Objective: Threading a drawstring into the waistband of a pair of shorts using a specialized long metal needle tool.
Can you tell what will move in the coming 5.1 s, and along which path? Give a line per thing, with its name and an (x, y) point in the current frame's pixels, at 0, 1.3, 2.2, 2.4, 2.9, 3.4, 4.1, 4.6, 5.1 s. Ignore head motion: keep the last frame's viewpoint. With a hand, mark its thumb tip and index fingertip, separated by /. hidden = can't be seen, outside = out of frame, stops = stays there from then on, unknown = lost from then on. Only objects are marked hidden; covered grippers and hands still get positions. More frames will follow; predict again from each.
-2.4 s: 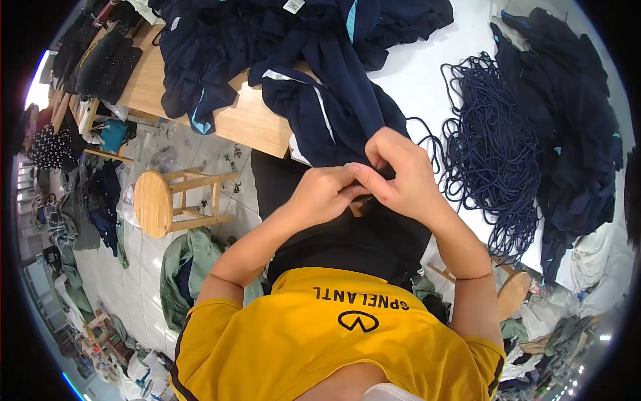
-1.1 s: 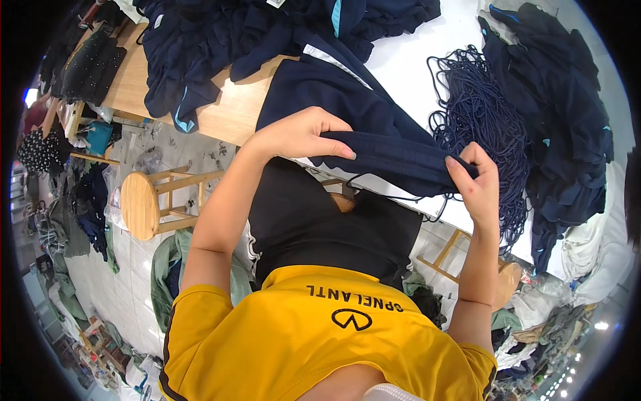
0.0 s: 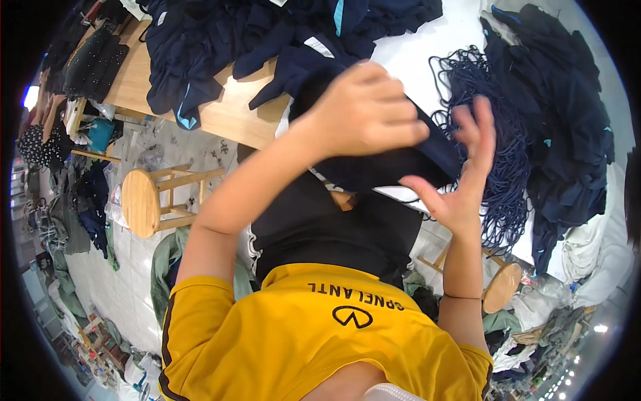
navy shorts with white stripe: (366, 150) (368, 128) (349, 131) (349, 125) (359, 131) (350, 123) (373, 133) (365, 160) (389, 178)
left hand: (402, 129)/(412, 129) (359, 173)/(327, 156) (314, 110)/(322, 106) (393, 147)/(397, 142) (358, 152)/(334, 143) (371, 164)/(351, 157) (382, 116)/(394, 111) (325, 216)/(339, 205) (378, 153)/(397, 127)
right hand: (407, 173)/(478, 110) (471, 158)/(485, 169) (400, 213)/(430, 168) (396, 180)/(420, 130) (435, 147)/(451, 150) (406, 167)/(410, 142) (401, 174)/(452, 125) (390, 258)/(390, 239) (464, 184)/(482, 191)

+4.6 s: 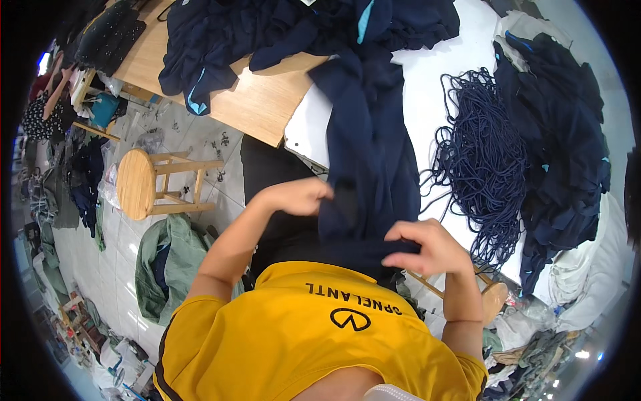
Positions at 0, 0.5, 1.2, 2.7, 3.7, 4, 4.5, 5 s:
navy shorts with white stripe: (371, 165) (392, 182) (379, 177) (368, 178) (372, 191) (380, 166) (426, 120) (392, 131)
long metal threading needle: hidden hidden hidden hidden (374, 160) (367, 119) (92, 148) (304, 59)
navy drawstring: (420, 179) (420, 179) (420, 179) (420, 179) (420, 179) (406, 178) (393, 176) (349, 124)
left hand: (325, 216)/(339, 207) (388, 158)/(408, 135) (391, 194)/(387, 180) (385, 155)/(381, 158) (388, 121)/(395, 133) (382, 143)/(380, 115) (63, 164)/(67, 158) (240, 52)/(241, 51)
right hand: (389, 262)/(390, 244) (466, 196)/(482, 204) (440, 196)/(451, 173) (421, 210)/(429, 212) (408, 197)/(402, 200) (379, 195)/(399, 155) (525, 145)/(543, 128) (382, 109)/(371, 85)

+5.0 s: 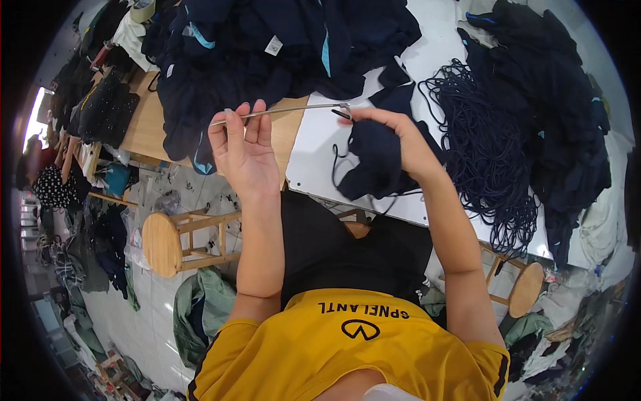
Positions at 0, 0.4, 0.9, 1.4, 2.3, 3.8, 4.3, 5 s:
navy shorts with white stripe: (383, 150) (378, 155) (377, 157) (377, 162) (378, 164) (561, 98) hidden hidden
long metal threading needle: (280, 110) (286, 122) (314, 147) (314, 150) (303, 138) hidden hidden hidden
navy drawstring: hidden hidden hidden hidden hidden (399, 188) (349, 185) (375, 156)
left hand: (226, 117)/(227, 116) (228, 128)/(227, 124) (299, 156)/(281, 153) (294, 162)/(274, 157) (274, 155)/(260, 158) (298, 153)/(296, 141) (310, 163)/(311, 166) (148, 138)/(152, 127)
right hand: (361, 135)/(346, 115) (367, 143)/(361, 128) (368, 153)/(363, 132) (369, 159)/(360, 140) (377, 156)/(372, 140) (597, 91)/(600, 94) (379, 199)/(375, 176) (476, 152)/(473, 146)

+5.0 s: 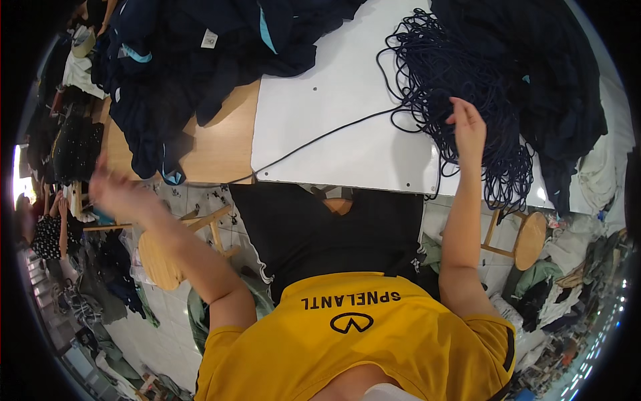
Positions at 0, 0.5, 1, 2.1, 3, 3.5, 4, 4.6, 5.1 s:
long metal threading needle: hidden hidden hidden (307, 136) (307, 147) (302, 166) (368, 130) (428, 101) (427, 115)
navy drawstring: (325, 135) (325, 135) (348, 137) (363, 151) (362, 147) (373, 153) (369, 158) (376, 147) (370, 155)
navy shorts with white stripes: hidden hidden hidden hidden hidden hidden (186, 30) (174, 30) (237, 105)
left hand: (110, 170)/(111, 159) (351, 172)/(347, 167) (337, 177)/(335, 172) (254, 126)/(272, 111) (255, 129)/(273, 111) (265, 137)/(293, 125) (225, 83)/(204, 69) (256, 67)/(252, 55) (197, 121)/(204, 122)
right hand: (455, 105)/(452, 99) (397, 118)/(388, 109) (414, 120)/(410, 104) (386, 138)/(382, 131) (375, 136)/(366, 143) (403, 111)/(395, 116) (388, 122)/(381, 124) (411, 130)/(412, 134) (402, 134)/(410, 140)

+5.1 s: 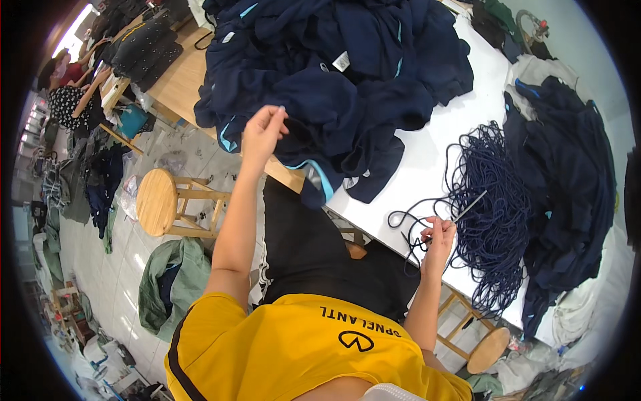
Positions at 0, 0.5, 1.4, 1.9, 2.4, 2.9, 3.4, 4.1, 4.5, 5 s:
long metal threading needle: (464, 213) (466, 220) (338, 233) (410, 215) (485, 192) (542, 171) (458, 195) (430, 196) (478, 207) (495, 210)
navy drawstring: (406, 223) (409, 221) (413, 223) (429, 237) (423, 234) (415, 230) (453, 259) (443, 251) hidden hidden
navy shorts with white stripes: (335, 125) (327, 133) (348, 145) (329, 150) (349, 141) (374, 155) (406, 185) (411, 200) (409, 203) (415, 204)
left hand: (289, 113)/(293, 118) (387, 161)/(391, 139) (350, 125)/(386, 126) (381, 157)/(407, 150) (444, 248)/(452, 219) (377, 216)/(373, 202) (385, 208)/(398, 199) (358, 167)/(349, 166) (326, 128)/(333, 132) (322, 124)/(322, 151)
right hand: (438, 219)/(441, 226) (436, 226)/(440, 234) (357, 248)/(352, 234) (402, 202)/(392, 193) (445, 181)/(459, 166) (491, 183)/(497, 170) (429, 220)/(442, 217) (419, 217)/(430, 219) (441, 230)/(447, 222) (466, 248)/(473, 242)

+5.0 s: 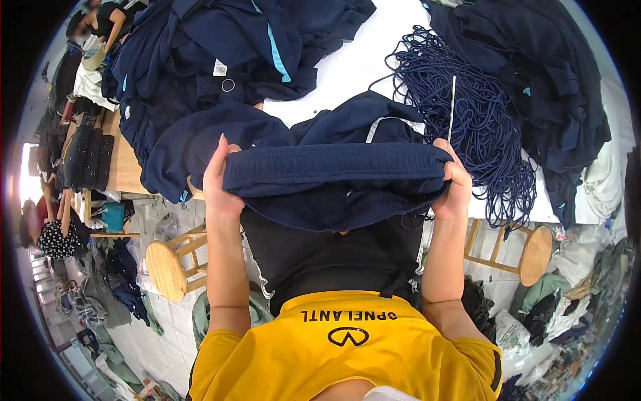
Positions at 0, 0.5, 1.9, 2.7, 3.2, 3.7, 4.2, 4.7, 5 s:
long metal threading needle: (452, 115) (431, 131) (391, 100) (414, 111) (322, 168) (329, 150) (349, 205) (352, 221) (364, 226)
navy shorts with white stripes: (330, 165) (320, 167) (301, 167) (307, 165) (299, 172) (306, 169) (304, 170) (307, 173) (309, 173)
left hand: (217, 139)/(228, 163) (257, 143)/(287, 133) (333, 188)/(328, 168) (284, 180)/(298, 175) (256, 200)/(249, 203) (308, 210)/(301, 202) (311, 201)/(312, 210) (326, 209)/(323, 215) (342, 218)/(340, 221)
right hand: (440, 175)/(445, 163) (410, 184)/(420, 174) (375, 137)/(369, 147) (403, 141)/(389, 154) (343, 179)/(349, 175) (347, 163)/(354, 162) (377, 206)/(378, 199) (378, 220)/(379, 217) (364, 233)/(369, 225)

